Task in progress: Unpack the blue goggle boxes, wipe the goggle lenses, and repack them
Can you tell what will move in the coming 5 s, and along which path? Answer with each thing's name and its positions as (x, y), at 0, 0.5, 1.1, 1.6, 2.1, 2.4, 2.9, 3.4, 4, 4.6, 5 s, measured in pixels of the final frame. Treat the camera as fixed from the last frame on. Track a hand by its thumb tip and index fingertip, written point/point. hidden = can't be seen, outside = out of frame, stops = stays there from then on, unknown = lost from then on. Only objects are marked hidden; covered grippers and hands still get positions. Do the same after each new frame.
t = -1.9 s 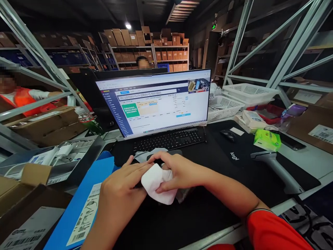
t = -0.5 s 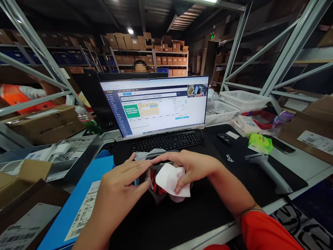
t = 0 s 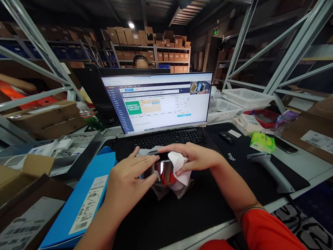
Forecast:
mirrored-lens goggles: (163, 172) (162, 172) (162, 137) (160, 142) (160, 145) (161, 144) (171, 141) (168, 144) (168, 147) (171, 146) (171, 152)
white wiping tissue: (180, 168) (180, 169) (176, 147) (172, 164) (174, 165) (174, 169) (183, 167) (187, 173) (184, 158) (175, 165) (191, 145)
left hand: (151, 167)/(157, 158) (149, 167)/(158, 157) (158, 163)/(144, 144) (167, 176)/(159, 147) (167, 166)/(161, 151) (172, 165)/(160, 151) (171, 169)/(168, 153) (167, 171)/(166, 158) (162, 165)/(165, 165) (165, 167)/(166, 165) (169, 165)/(171, 158)
right hand: (176, 177)/(157, 150) (173, 177)/(155, 157) (173, 145)/(170, 129) (174, 161)/(176, 164) (170, 160)/(183, 166) (167, 165)/(182, 171) (173, 155)/(188, 159) (168, 169)/(186, 161) (167, 160)/(183, 155) (161, 167)/(167, 149) (181, 135)/(180, 130)

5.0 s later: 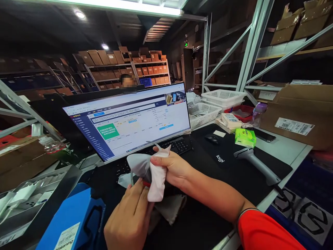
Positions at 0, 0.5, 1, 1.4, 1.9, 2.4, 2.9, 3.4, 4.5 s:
mirrored-lens goggles: (146, 179) (143, 169) (144, 174) (127, 172) (119, 175) (129, 182) (129, 175) (142, 152) (153, 148)
white wiping tissue: (156, 174) (143, 202) (169, 154) (193, 159) stops
white protective sleeve: (124, 180) (124, 180) (124, 180) (124, 180) (124, 180) (124, 180) (124, 180) (124, 180) (132, 179)
left hand: (149, 193)/(149, 185) (143, 197)/(140, 188) (143, 192)/(142, 186) (136, 189)/(130, 192) (133, 201)/(122, 180) (102, 191)/(107, 193) (112, 190)/(108, 190) (122, 178)/(115, 169) (122, 180)/(118, 181)
right hand: (149, 161)/(154, 151) (134, 191)/(148, 161) (162, 143)/(164, 137) (177, 152)/(172, 143) (148, 175)/(142, 176) (159, 161)/(150, 160) (156, 163)/(157, 167) (163, 147)/(158, 147) (166, 144)/(164, 145)

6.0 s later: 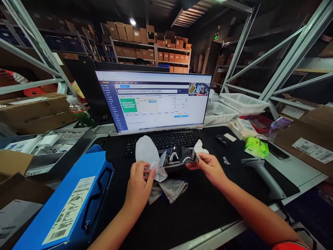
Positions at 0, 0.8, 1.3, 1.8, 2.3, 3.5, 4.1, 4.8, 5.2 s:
mirrored-lens goggles: (178, 157) (176, 159) (170, 173) (176, 169) (177, 170) (180, 169) (178, 164) (175, 172) (169, 183)
white protective sleeve: (149, 156) (143, 156) (148, 153) (153, 152) (155, 153) (164, 140) (159, 150) (148, 166) (148, 168)
left hand: (153, 169)/(150, 167) (157, 167)/(155, 174) (154, 160)/(155, 168) (159, 168)/(156, 175) (158, 168)/(155, 172) (173, 157)/(170, 158) (151, 168)/(145, 167) (170, 181)/(169, 192) (157, 184)/(154, 197)
right hand: (195, 160)/(190, 162) (194, 165)/(187, 165) (191, 182)/(182, 176) (197, 179)/(189, 172) (197, 183)/(187, 177) (196, 181)/(190, 171) (190, 171)/(184, 169) (182, 180)/(178, 184) (184, 185)/(177, 182)

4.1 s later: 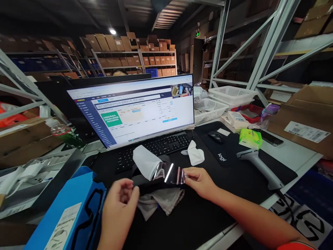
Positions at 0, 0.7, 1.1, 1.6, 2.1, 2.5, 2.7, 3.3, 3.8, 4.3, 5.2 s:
mirrored-lens goggles: (168, 174) (166, 183) (160, 196) hidden hidden hidden hidden hidden hidden hidden hidden
white protective sleeve: (146, 162) (137, 182) (136, 184) (134, 191) (176, 141) (190, 151) (192, 154) (188, 174) (184, 188) (177, 198) hidden
grey drawstring pouch: (160, 201) (160, 201) (160, 201) (160, 200) (160, 199) (168, 196) (170, 197) (161, 188) (159, 188) (147, 199) (146, 213)
left hand: (139, 183)/(134, 183) (161, 194)/(163, 205) (145, 201)/(145, 215) (159, 207)/(160, 219) (172, 210)/(168, 203) (160, 194)/(164, 189) (158, 194)/(165, 191) (158, 189)/(160, 169) (156, 203)/(161, 179) (159, 206)/(165, 181) (168, 243)/(177, 229)
right hand: (181, 179)/(175, 177) (172, 190)/(171, 194) (176, 196)/(168, 194) (153, 190)/(146, 195) (184, 154)/(184, 147) (201, 159)/(198, 153) (204, 160)/(199, 154) (199, 183)/(198, 183) (185, 198)/(182, 197) (181, 197)/(177, 202) (165, 205)/(167, 212)

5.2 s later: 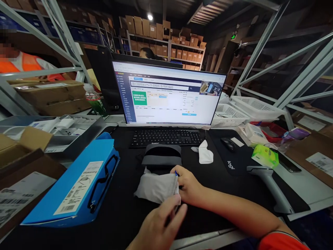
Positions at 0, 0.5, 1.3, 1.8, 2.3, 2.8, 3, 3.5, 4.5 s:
grey drawstring pouch: (157, 187) (156, 186) (169, 190) (180, 177) (149, 156) (156, 177) (155, 172) (159, 175) (159, 183)
dark grey glasses case: (162, 156) (162, 156) (162, 156) (160, 163) (150, 176) (162, 177) (164, 173) (165, 178) (162, 181)
left hand: (173, 219)/(184, 210) (174, 216)/(168, 234) (148, 194)/(148, 192) (148, 174)/(155, 172) (158, 192)/(165, 185) (153, 190)/(155, 183) (155, 189)/(155, 183) (155, 190)/(150, 185) (154, 201)/(158, 204)
right hand: (172, 188)/(173, 194) (172, 188)/(169, 191) (177, 202)/(178, 162) (189, 188)/(183, 164) (151, 175)/(157, 152) (167, 181)/(159, 176) (160, 185)/(154, 167) (171, 208)/(166, 176) (168, 184)/(158, 171)

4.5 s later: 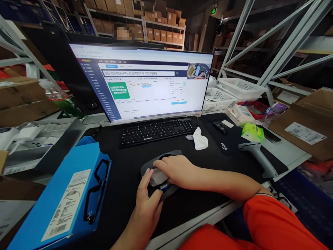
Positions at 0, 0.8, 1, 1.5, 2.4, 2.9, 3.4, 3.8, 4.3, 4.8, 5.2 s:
grey drawstring pouch: (159, 178) (161, 179) (166, 171) hidden hidden hidden hidden hidden hidden hidden hidden
dark grey glasses case: (161, 176) (162, 177) (165, 172) (171, 172) (160, 182) (169, 185) (148, 193) (164, 186) (164, 191) (173, 176) (171, 199)
left hand: (157, 197)/(161, 198) (162, 193)/(158, 193) (162, 190)/(155, 181) (162, 177)/(161, 162) (156, 200)/(139, 164) (142, 200)/(147, 195) (172, 178)/(177, 165) (171, 195)/(159, 166) (170, 204)/(157, 167) (173, 191)/(158, 166) (167, 242)/(168, 177)
right hand: (168, 177)/(156, 167) (174, 191)/(166, 186) (191, 174)/(186, 166) (195, 165)/(187, 154) (172, 195)/(160, 165) (181, 194)/(169, 169) (167, 194)/(159, 183) (164, 183)/(163, 186) (162, 184)/(159, 186) (189, 158)/(187, 160) (179, 168)/(175, 172)

